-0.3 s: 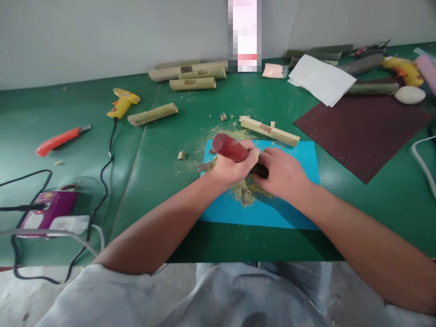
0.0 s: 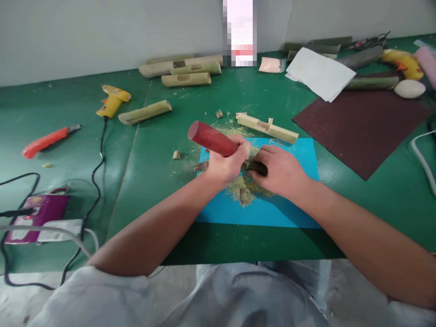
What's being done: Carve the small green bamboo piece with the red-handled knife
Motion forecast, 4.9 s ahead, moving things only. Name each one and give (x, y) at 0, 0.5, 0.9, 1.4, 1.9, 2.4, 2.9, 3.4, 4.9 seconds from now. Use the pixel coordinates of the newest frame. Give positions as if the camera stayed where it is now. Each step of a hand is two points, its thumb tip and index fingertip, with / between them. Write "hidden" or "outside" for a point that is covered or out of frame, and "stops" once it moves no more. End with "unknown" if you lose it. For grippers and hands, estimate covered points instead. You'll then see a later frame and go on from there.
red-handled carving knife: (219, 144) (226, 148) (227, 147) (234, 146) (226, 142) (216, 144) (223, 147) (226, 144) (216, 135)
left hand: (249, 149)/(242, 159) (251, 147)/(243, 160) (251, 148)/(243, 160) (256, 152)/(247, 159) (257, 139)/(247, 157) (240, 133)/(245, 147) (249, 143)/(245, 152) (254, 133)/(246, 153) (237, 128)/(235, 146)

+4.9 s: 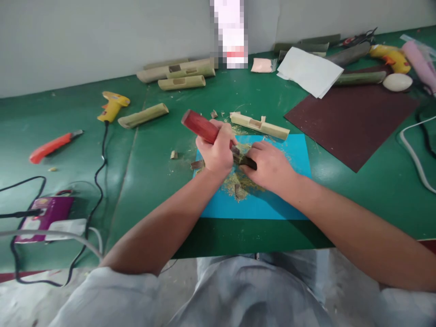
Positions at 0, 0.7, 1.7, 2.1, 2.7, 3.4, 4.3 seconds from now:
red-handled carving knife: (208, 134) (224, 135) (217, 132) (224, 130) (215, 129) (217, 129) (203, 134)
small green bamboo piece: (240, 158) (246, 160) (243, 159) (245, 160) (243, 159) (243, 161) (226, 169)
left hand: (228, 126)/(227, 143) (247, 126)/(239, 146) (236, 122)/(234, 140) (245, 123)/(238, 143) (234, 117)/(233, 138) (237, 123)/(235, 139) (224, 132)/(220, 143)
right hand: (243, 165)/(247, 165) (244, 164)/(247, 166) (245, 164)/(249, 164) (244, 165)/(248, 164) (244, 164)/(249, 163) (250, 166)/(252, 163) (269, 192)/(268, 153)

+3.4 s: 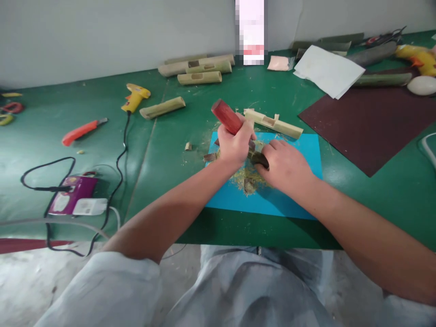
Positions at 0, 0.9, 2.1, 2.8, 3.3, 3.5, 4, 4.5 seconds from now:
red-handled carving knife: (232, 124) (219, 128) (190, 132) (192, 130) (192, 128) (193, 128) (218, 141) (224, 140)
small green bamboo piece: (254, 156) (237, 163) (221, 160) (219, 162) (219, 162) (220, 163) (242, 160) (250, 161)
left hand: (252, 119)/(248, 134) (238, 127)/(234, 137) (211, 122)/(211, 141) (211, 120)/(210, 142) (212, 118)/(211, 139) (215, 122)/(210, 141) (238, 137)/(230, 148) (245, 132)/(239, 147)
right hand: (260, 162)/(262, 160) (277, 189)/(279, 151) (228, 166)/(234, 163) (224, 166)/(232, 167) (225, 166)/(232, 166) (226, 166)/(232, 166) (249, 164)/(254, 163) (254, 163)/(260, 165)

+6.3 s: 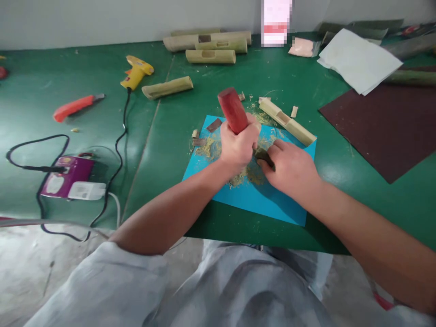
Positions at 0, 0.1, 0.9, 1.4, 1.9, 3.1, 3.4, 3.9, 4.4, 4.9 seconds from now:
red-handled carving knife: (237, 118) (232, 118) (234, 119) (235, 117) (237, 128) (233, 117) (237, 121) (230, 118) (237, 119) (232, 118)
left hand: (259, 122)/(250, 142) (259, 119)/(250, 140) (264, 118)/(252, 141) (259, 109)/(254, 132) (266, 117)/(258, 140) (261, 111)/(254, 133) (268, 116)/(257, 138) (255, 114)/(252, 134) (262, 117)/(256, 136) (256, 119)/(251, 135)

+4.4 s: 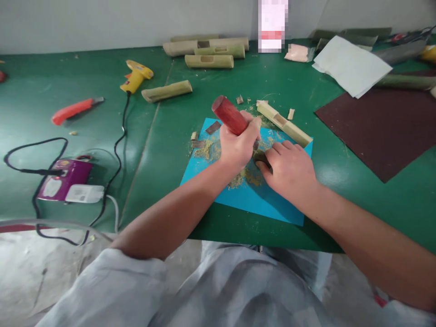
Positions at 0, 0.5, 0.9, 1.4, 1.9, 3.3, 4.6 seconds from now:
left hand: (260, 119)/(254, 137) (254, 121)/(249, 137) (260, 121)/(254, 139) (257, 113)/(248, 133) (257, 118)/(252, 136) (255, 111)/(251, 131) (255, 111)/(250, 130)

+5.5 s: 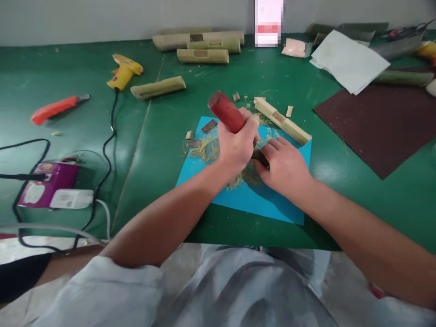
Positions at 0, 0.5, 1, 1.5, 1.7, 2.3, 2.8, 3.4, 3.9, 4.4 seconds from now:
red-handled carving knife: (232, 117) (229, 114) (233, 117) (232, 115) (231, 116) (230, 113) (157, 79) (146, 83) (188, 137) (192, 157)
small green bamboo piece: (257, 154) (256, 153) (256, 154) (257, 153) (257, 154) (256, 153) (253, 147) (253, 147) (267, 148) (269, 149)
left hand: (262, 109)/(250, 133) (257, 103)/(246, 128) (264, 108)/(252, 132) (259, 107)/(250, 129) (256, 109)/(249, 130) (257, 110)/(248, 132) (192, 76)/(187, 101) (176, 91)/(175, 100) (204, 144)/(185, 150) (207, 162)/(198, 171)
right hand: (254, 158)/(259, 161) (255, 158)/(260, 160) (253, 158)/(259, 161) (255, 157)/(260, 159) (255, 158)/(261, 160) (257, 157)/(263, 158) (258, 178)/(266, 141) (270, 183)/(279, 140) (278, 160)/(281, 152) (278, 159)/(283, 158)

